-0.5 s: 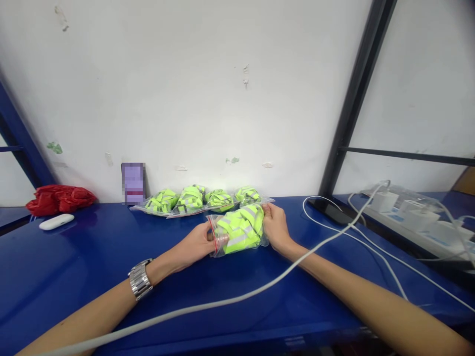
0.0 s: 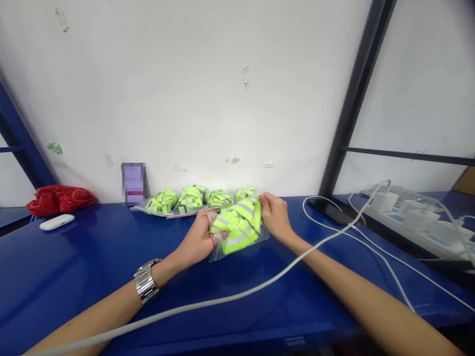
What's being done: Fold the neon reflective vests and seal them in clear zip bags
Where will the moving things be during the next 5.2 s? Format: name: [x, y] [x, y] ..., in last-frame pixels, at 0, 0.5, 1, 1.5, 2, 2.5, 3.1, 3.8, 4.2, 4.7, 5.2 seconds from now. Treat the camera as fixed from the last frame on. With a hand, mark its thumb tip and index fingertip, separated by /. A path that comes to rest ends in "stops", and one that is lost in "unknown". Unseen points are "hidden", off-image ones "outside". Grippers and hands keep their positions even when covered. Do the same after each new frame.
neon yellow reflective strap vest: [237, 226] [227, 230] [222, 224] [217, 228] [218, 226] [222, 225] [234, 208] [225, 220] [230, 218] [226, 223] [224, 222]
clear zip bag: [238, 229] [268, 212] [272, 215] [282, 209] [297, 209] stops
left hand: [225, 232]/[222, 224] [211, 232]/[215, 224] [214, 214]/[209, 220] [208, 213]/[206, 208] [209, 211]/[208, 200] [194, 206]/[196, 194] [215, 221]/[213, 216] [214, 233]/[209, 216] [207, 218]/[208, 208] [201, 211]/[195, 198] [208, 208]/[198, 206]
right hand: [262, 196]/[264, 209] [291, 187]/[286, 194] [264, 201]/[277, 194] [286, 218]/[276, 204] [234, 229]/[234, 198] [243, 210]/[242, 200] [275, 192]/[267, 191] [244, 219]/[243, 209] [247, 210]/[250, 216] [252, 218]/[253, 221] [240, 232]/[236, 211]

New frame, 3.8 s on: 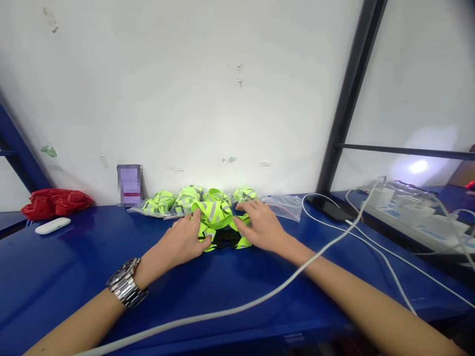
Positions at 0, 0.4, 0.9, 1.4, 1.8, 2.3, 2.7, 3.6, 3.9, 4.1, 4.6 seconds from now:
neon yellow reflective strap vest: [220, 221] [225, 218] [221, 223] [218, 222] [225, 217] [233, 210] [252, 208] [219, 203] [218, 206] stops
left hand: [209, 233]/[204, 217] [201, 219]/[202, 209] [194, 212]/[188, 199] [202, 209]/[192, 207] [207, 214]/[201, 213] [223, 236]/[206, 190] unknown
right hand: [238, 219]/[238, 208] [242, 210]/[246, 216] [248, 217]/[249, 221] [235, 232]/[230, 211] [259, 208]/[248, 195] [248, 206]/[251, 188] [290, 221]/[286, 190] [225, 247]/[222, 228] [225, 254]/[226, 230] [228, 253]/[228, 235] [230, 252]/[225, 230]

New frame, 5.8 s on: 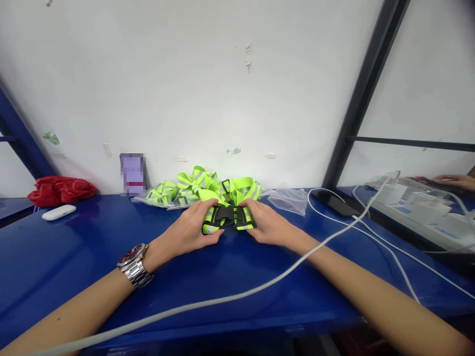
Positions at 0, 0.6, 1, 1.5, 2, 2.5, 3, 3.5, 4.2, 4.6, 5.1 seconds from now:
neon yellow reflective strap vest: [224, 198] [225, 198] [223, 196] [225, 198] [225, 199] [224, 200] [224, 197] [223, 194] [225, 193] [235, 189] [235, 190]
left hand: [219, 229]/[220, 203] [219, 230]/[217, 201] [213, 225]/[208, 198] [219, 230]/[217, 203] [218, 231]/[217, 203] [221, 236]/[225, 207] [235, 249]/[243, 235] [229, 187]/[232, 188] [228, 187]/[226, 185] [223, 183]/[219, 178] [213, 181]/[210, 175]
right hand: [251, 226]/[239, 209] [260, 223]/[243, 208] [269, 215]/[254, 200] [265, 219]/[249, 205] [262, 217]/[248, 207] [254, 220]/[244, 213] [261, 218]/[249, 203] [253, 217]/[243, 202] [250, 184]/[239, 183] [257, 179]/[251, 177] [266, 171]/[263, 179]

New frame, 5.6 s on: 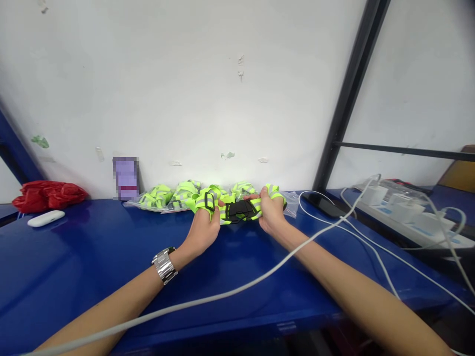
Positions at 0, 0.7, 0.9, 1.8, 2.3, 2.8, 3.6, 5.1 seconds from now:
neon yellow reflective strap vest: [236, 206] [226, 219] [228, 216] [228, 214] [232, 218] [229, 216] [222, 215] [219, 217]
left hand: [219, 206]/[222, 205] [205, 235]/[213, 235] [215, 233]/[221, 235] [236, 250]/[231, 241] [229, 236]/[229, 237] [229, 242]/[228, 240] [222, 246]/[215, 256] [215, 247]/[220, 231]
right hand: [263, 186]/[260, 193] [242, 220]/[243, 223] [243, 224]/[238, 226] [221, 224]/[230, 233] [238, 228]/[239, 231] [238, 224]/[250, 235] [229, 249]/[229, 250] [228, 254]/[220, 236]

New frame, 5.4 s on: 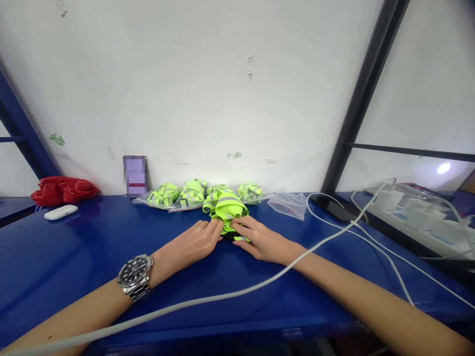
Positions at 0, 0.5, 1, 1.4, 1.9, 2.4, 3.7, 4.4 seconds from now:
neon yellow reflective strap vest: [227, 216] [220, 226] [221, 223] [216, 218] [217, 228] [222, 225] [221, 234] [235, 229]
left hand: [220, 237]/[221, 230] [215, 233]/[218, 240] [223, 254]/[226, 229] [224, 251]/[225, 233] [222, 230]/[217, 234] [220, 219]/[216, 216] [221, 241]/[230, 231] [229, 209]/[231, 202]
right hand: [237, 244]/[230, 230] [235, 234]/[248, 246] [231, 232]/[249, 240] [230, 244]/[232, 235] [231, 234]/[238, 241] [230, 228]/[242, 228] [226, 253]/[239, 241] [232, 218]/[253, 237]

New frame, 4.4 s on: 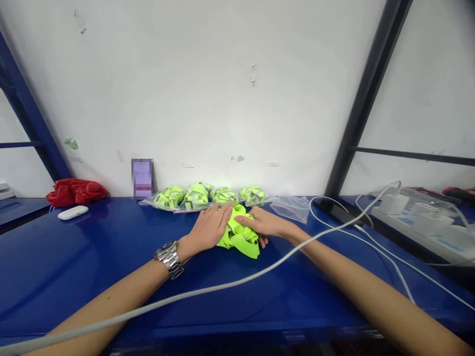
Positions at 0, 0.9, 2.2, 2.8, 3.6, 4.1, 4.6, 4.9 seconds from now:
neon yellow reflective strap vest: [237, 231] [235, 238] [237, 230] [244, 222] [245, 227] [244, 231] [249, 218] [247, 227]
left hand: [232, 212]/[234, 206] [232, 219]/[232, 227] [238, 224]/[237, 209] [234, 198]/[243, 195] [238, 210]/[240, 200] [234, 214]/[244, 198] [246, 208]/[243, 195] [259, 225]/[252, 205]
right hand: [235, 221]/[255, 240] [237, 260]/[231, 218] [237, 229]/[242, 218] [247, 209]/[249, 212] [253, 216]/[233, 209] [242, 228]/[234, 217] [245, 220]/[251, 209] [244, 234]/[254, 218]

